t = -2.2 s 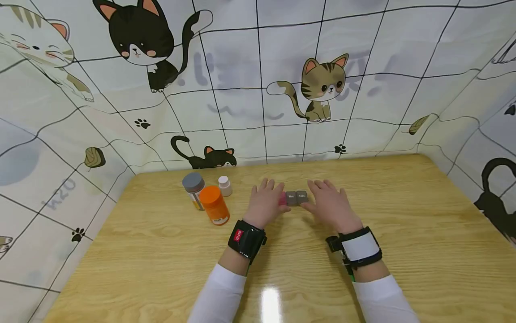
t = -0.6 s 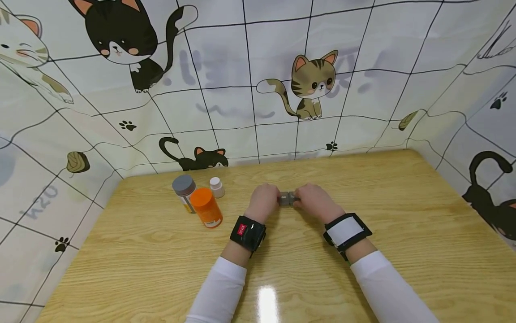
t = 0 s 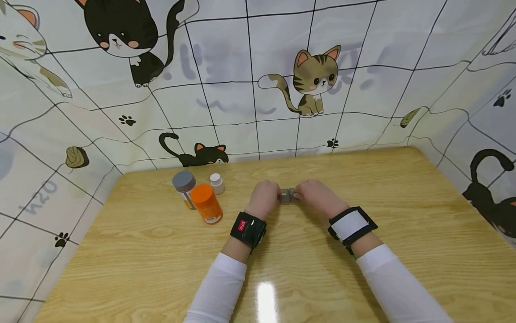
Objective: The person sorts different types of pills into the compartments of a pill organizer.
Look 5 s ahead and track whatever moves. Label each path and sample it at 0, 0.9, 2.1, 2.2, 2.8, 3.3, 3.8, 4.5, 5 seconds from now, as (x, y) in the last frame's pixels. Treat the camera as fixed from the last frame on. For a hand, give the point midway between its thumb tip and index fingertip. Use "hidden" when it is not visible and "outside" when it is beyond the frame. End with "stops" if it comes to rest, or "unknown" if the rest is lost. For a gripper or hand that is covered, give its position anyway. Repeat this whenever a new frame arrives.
orange pill bottle: (207, 207) (207, 207) (207, 207) (207, 207) (207, 207) (218, 205) (290, 218) stops
orange bottle cap: (202, 194) (202, 194) (202, 194) (202, 194) (202, 194) (211, 192) (289, 203) (293, 205) (293, 205)
left hand: (281, 199) (281, 201) (283, 203) (284, 201) (197, 190) (226, 197) (299, 209) (299, 217) (300, 217)
right hand: (301, 199) (300, 178) (322, 181) (322, 184) (323, 210) (326, 206) (307, 201) (288, 206) (289, 206)

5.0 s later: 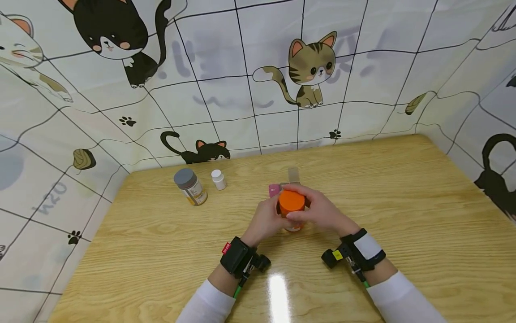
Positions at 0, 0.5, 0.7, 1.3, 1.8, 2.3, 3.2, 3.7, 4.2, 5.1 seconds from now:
orange bottle cap: (292, 199) (291, 200) (291, 200) (292, 200) (292, 200) (292, 199) (293, 199) (292, 199) (292, 199) (356, 194)
right hand: (288, 201) (297, 196) (293, 200) (295, 197) (294, 201) (291, 199) (293, 199) (294, 200) (292, 201) (353, 195)

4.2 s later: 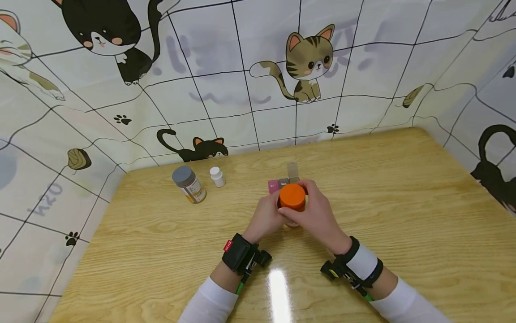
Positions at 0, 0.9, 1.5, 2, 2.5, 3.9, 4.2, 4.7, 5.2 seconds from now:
orange pill bottle: (292, 211) (293, 207) (293, 207) (293, 206) hidden (328, 183) (330, 179) (319, 170) (313, 174)
orange bottle cap: (292, 195) (355, 189) (356, 210) (345, 204) (348, 207) (347, 211) stops
right hand: (292, 197) (352, 190) (364, 216) (351, 211) (347, 206) (329, 183) (332, 180) (326, 173) (319, 176)

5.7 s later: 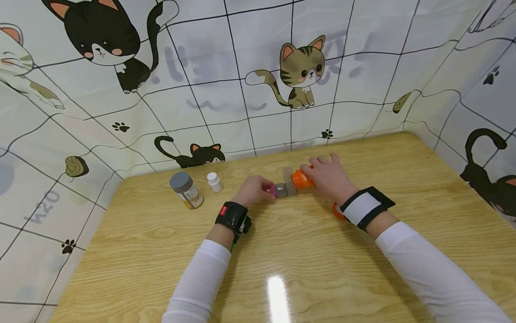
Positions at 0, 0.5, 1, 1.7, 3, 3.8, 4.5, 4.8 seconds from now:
orange pill bottle: (305, 179) (303, 178) (301, 179) (301, 180) (293, 217) stops
left hand: (278, 192) (278, 193) (278, 193) (278, 192) (278, 192) (274, 182) (302, 218) (303, 218)
right hand: (311, 174) (310, 173) (309, 173) (308, 173) (293, 218) (293, 222) (292, 222) (302, 219)

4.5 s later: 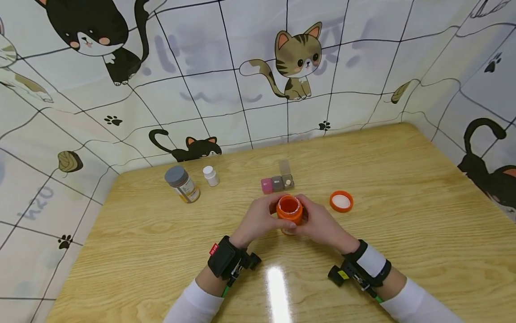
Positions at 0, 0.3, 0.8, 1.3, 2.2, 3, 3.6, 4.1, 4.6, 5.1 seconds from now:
orange bottle cap: (341, 201) (341, 201) (344, 201) (344, 199) (311, 197) (291, 203) stops
right hand: (289, 216) (298, 213) (347, 201) (346, 202) (314, 199) (290, 205) (290, 205) (290, 204) stops

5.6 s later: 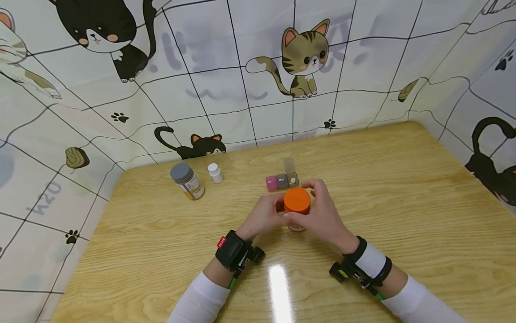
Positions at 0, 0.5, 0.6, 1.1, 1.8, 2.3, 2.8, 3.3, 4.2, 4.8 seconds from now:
orange pill bottle: (297, 214) (297, 214) (297, 215) (296, 215) (297, 214) (297, 213) (345, 167) (373, 152) stops
orange bottle cap: (297, 200) (297, 199) (297, 200) (297, 200) (297, 200) (297, 200) (351, 152) (379, 138) stops
left hand: (303, 211) (303, 213) (303, 213) (303, 212) (305, 212) (305, 212) (299, 216) (301, 223) (282, 195) (280, 181)
right hand: (296, 197) (296, 199) (296, 200) (296, 203) (298, 213) (298, 213) (347, 170) (376, 154) (383, 143) (302, 155)

